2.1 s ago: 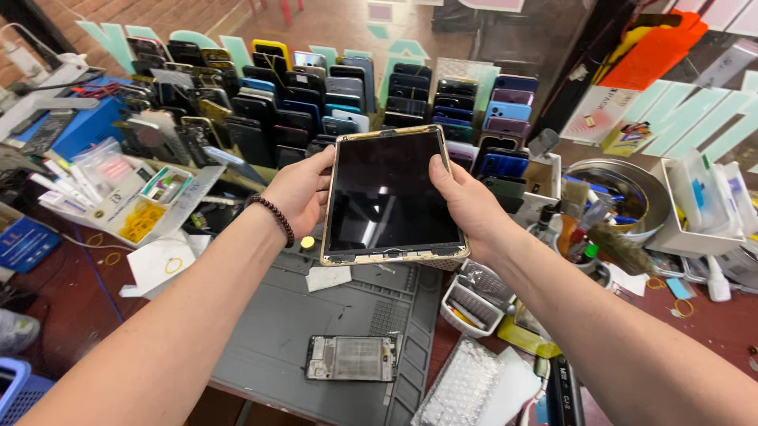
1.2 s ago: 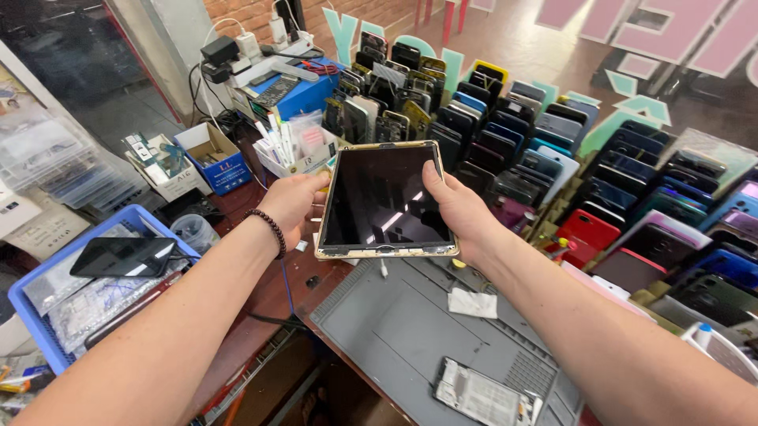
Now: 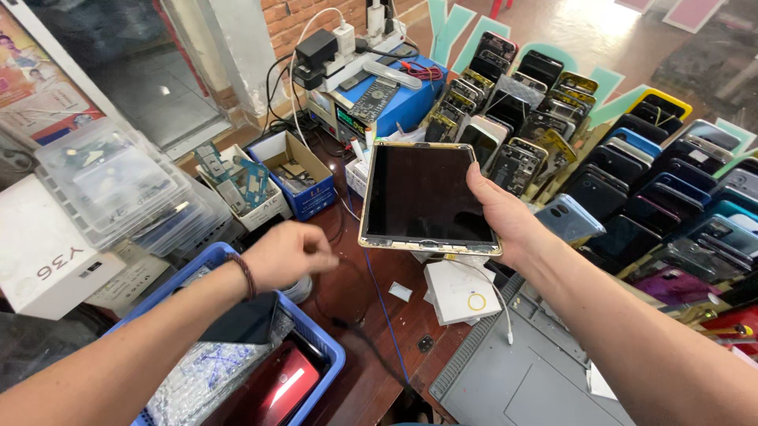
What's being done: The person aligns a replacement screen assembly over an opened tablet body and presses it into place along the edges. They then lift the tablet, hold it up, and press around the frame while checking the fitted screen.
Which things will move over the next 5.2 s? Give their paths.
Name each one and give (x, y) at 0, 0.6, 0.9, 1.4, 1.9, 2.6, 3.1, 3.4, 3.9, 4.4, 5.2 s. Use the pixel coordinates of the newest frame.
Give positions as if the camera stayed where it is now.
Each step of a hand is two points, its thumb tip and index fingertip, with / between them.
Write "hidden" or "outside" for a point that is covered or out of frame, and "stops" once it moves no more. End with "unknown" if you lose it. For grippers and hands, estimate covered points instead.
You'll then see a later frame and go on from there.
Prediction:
gold-framed tablet with black screen: (426, 198) (547, 184) (580, 180) (577, 168) (555, 145) (523, 137) (526, 131) (527, 135) (520, 142) (519, 140) (526, 135)
black multi-head charging cable: (338, 310) (411, 180) (409, 175) (430, 202) (433, 240) (463, 229) (463, 231) (468, 239) (468, 240) (466, 235) (468, 232)
left hand: (335, 262)/(324, 264) (416, 211)/(389, 193) (435, 198)/(404, 191) (436, 180)/(435, 180) (444, 224)/(458, 224) (492, 192)/(500, 200) (494, 200)/(494, 205) (489, 197)/(501, 205) (495, 194)/(503, 206) (495, 188)/(500, 205) (494, 195)/(507, 204)
right hand: (475, 165)/(447, 174) (628, 161)/(583, 156) (664, 161)/(602, 167) (656, 158)/(597, 156) (630, 130)/(581, 128) (582, 119)/(546, 126) (584, 113)/(548, 116) (580, 120)/(548, 122) (562, 135)/(540, 137) (557, 139)/(541, 135) (558, 140)/(554, 130)

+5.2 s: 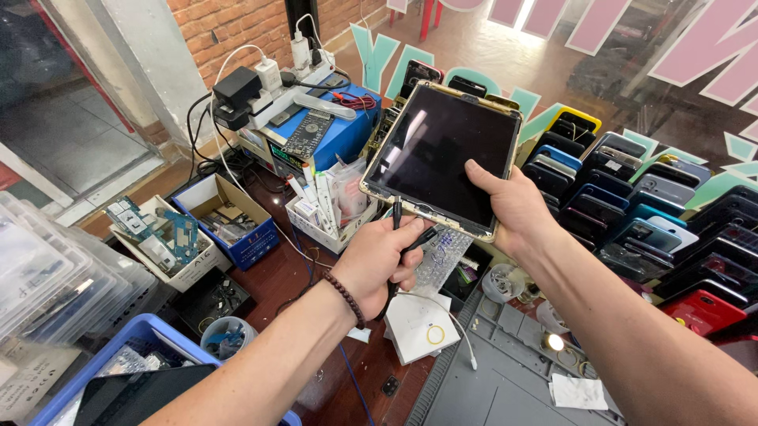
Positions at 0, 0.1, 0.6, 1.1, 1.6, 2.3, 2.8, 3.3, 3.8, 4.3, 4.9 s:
gold-framed tablet with black screen: (444, 159) (443, 156) (437, 165) (440, 203) (452, 208) (456, 207) (464, 198) (461, 197) (443, 216) (386, 249) (378, 253)
black multi-head charging cable: (397, 263) (397, 254) (386, 267) (375, 284) (375, 286) (370, 287) (371, 284) (378, 296) (348, 324) (341, 381) (341, 381)
left hand: (419, 222)/(432, 229) (420, 221)/(431, 234) (402, 217)/(403, 238) (397, 243)/(394, 254) (398, 256)/(399, 257) (397, 254)/(399, 250) (398, 253)/(391, 245) (401, 251)/(396, 249) (311, 189)/(318, 197) (318, 229)/(371, 246) (311, 242)/(361, 251)
right hand: (471, 162)/(469, 151) (468, 161)/(467, 148) (492, 153)/(458, 146) (542, 134)/(503, 138) (553, 156)/(517, 152) (547, 159)/(523, 150) (568, 156)/(537, 148) (562, 155)/(536, 149) (542, 158)/(508, 154) (456, 152)/(456, 159) (374, 222)/(402, 153)

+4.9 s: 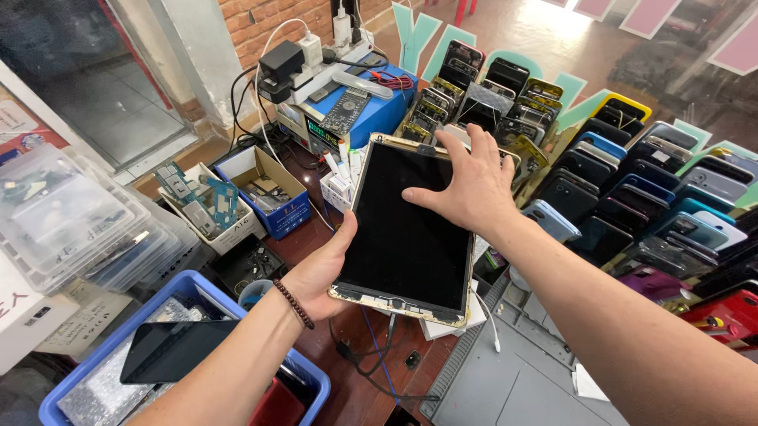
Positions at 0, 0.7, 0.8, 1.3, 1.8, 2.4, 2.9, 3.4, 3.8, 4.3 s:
gold-framed tablet with black screen: (411, 230) (409, 221) (409, 221) (405, 218) (423, 221) (422, 213) (399, 226) (374, 198) (358, 183) (365, 179)
black multi-head charging cable: (365, 355) (365, 355) (365, 355) (365, 355) (365, 355) (365, 355) (365, 355) (365, 355) (399, 309) (402, 306)
left hand: (348, 213)/(394, 226) (350, 204)/(394, 220) (351, 204)/(396, 219) (348, 200)/(395, 217) (365, 195)/(410, 215) (328, 194)/(383, 219) (339, 204)/(380, 221) (304, 182)/(371, 189) (290, 179)/(353, 176) (297, 177)/(359, 176)
right hand: (409, 199)/(441, 131) (487, 162)/(479, 155) (475, 171)/(459, 160) (499, 179)/(498, 168) (489, 197)/(445, 202) (482, 189)/(441, 198) (455, 190)/(416, 202) (471, 168)/(442, 188) (418, 244)/(425, 246) (422, 241)/(431, 243)

